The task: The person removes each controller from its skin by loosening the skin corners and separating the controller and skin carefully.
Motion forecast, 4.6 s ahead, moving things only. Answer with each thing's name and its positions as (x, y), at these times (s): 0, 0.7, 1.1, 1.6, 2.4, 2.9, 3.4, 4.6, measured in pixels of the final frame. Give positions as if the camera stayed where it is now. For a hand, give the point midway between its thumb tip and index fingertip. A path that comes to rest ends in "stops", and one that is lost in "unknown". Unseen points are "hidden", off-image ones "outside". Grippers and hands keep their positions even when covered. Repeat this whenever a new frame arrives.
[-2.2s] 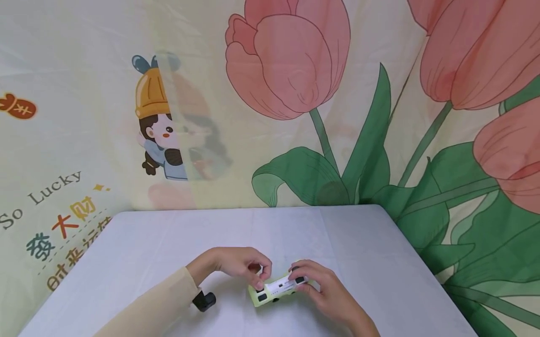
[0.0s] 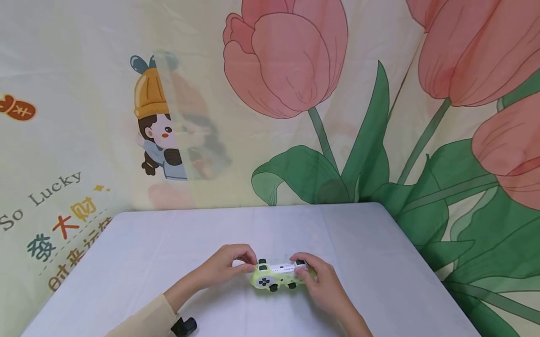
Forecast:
left hand: (254, 269) (261, 262) (269, 267) (272, 267) (272, 267) (272, 270) (270, 269) (256, 271)

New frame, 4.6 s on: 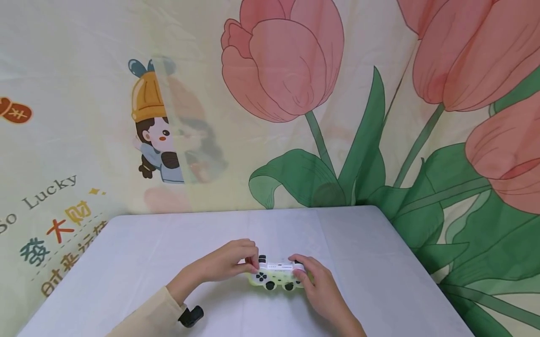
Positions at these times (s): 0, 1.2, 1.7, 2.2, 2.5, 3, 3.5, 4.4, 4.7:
white game controller: (279, 272) (280, 271) (279, 272) (278, 271) (279, 272) (279, 269) (280, 270) (275, 264) (271, 264)
light green silicone controller skin: (278, 279) (278, 277) (278, 278) (278, 281) (278, 281) (278, 277) (279, 278) (273, 271) (270, 272)
left hand: (254, 274) (253, 270) (251, 271) (244, 283) (244, 284) (247, 278) (253, 276) (251, 263) (249, 261)

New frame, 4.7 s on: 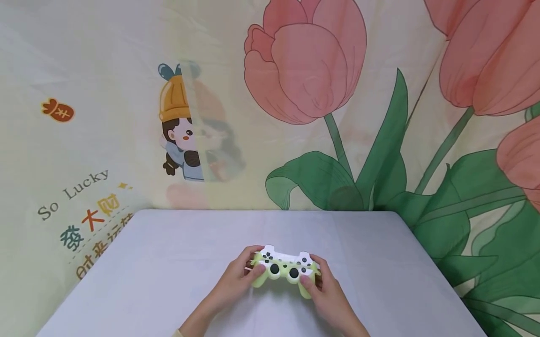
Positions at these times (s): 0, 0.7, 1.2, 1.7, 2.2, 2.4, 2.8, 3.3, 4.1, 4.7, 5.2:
white game controller: (285, 264) (277, 271) (273, 276) stops
light green silicone controller skin: (284, 271) (276, 278) (272, 284) stops
left hand: (264, 259) (255, 269) (251, 275) stops
right hand: (300, 267) (294, 272) (289, 278) (289, 279) (287, 275) (281, 279) stops

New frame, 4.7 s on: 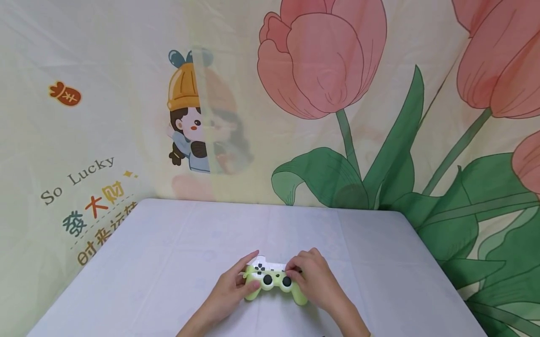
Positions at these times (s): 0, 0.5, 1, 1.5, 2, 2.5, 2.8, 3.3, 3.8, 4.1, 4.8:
light green silicone controller skin: (277, 283) (277, 283) (278, 283) (277, 283) (277, 284) (277, 283) (276, 282) (277, 283) (274, 284) (272, 284) (263, 285)
right hand: (285, 276) (286, 275) (288, 281) (290, 293) (290, 293) (288, 287) (288, 285) (286, 281) (274, 276) (270, 278) (268, 278)

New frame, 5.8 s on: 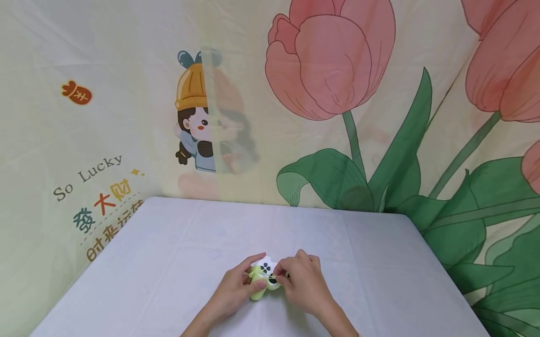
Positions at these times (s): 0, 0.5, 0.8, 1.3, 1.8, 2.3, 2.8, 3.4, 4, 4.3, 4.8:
white game controller: (275, 273) (281, 274) (281, 274) (281, 273) (281, 273) (281, 272) (283, 272) (283, 272) (285, 266) stops
light green silicone controller skin: (266, 285) (267, 286) (267, 286) (267, 286) (268, 285) (268, 285) (281, 284) (282, 285) (284, 278) stops
right hand: (275, 281) (275, 292) (276, 296) (277, 294) (277, 289) (276, 287) (292, 277) (299, 279) stops

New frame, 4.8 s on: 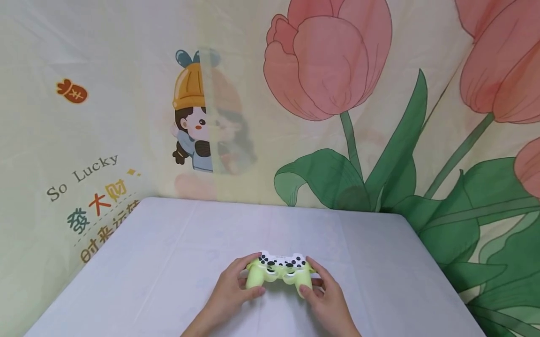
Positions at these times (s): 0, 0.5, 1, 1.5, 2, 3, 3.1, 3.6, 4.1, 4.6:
light green silicone controller skin: (279, 275) (281, 274) (280, 275) (280, 283) (281, 287) (280, 285) (280, 285) (281, 286) (281, 282) (280, 275)
left hand: (261, 273) (261, 275) (260, 277) (260, 283) (259, 288) (258, 286) (259, 286) (257, 287) (259, 282) (256, 275)
right hand: (300, 275) (299, 276) (301, 282) (301, 289) (301, 292) (300, 291) (299, 290) (301, 293) (302, 287) (301, 280)

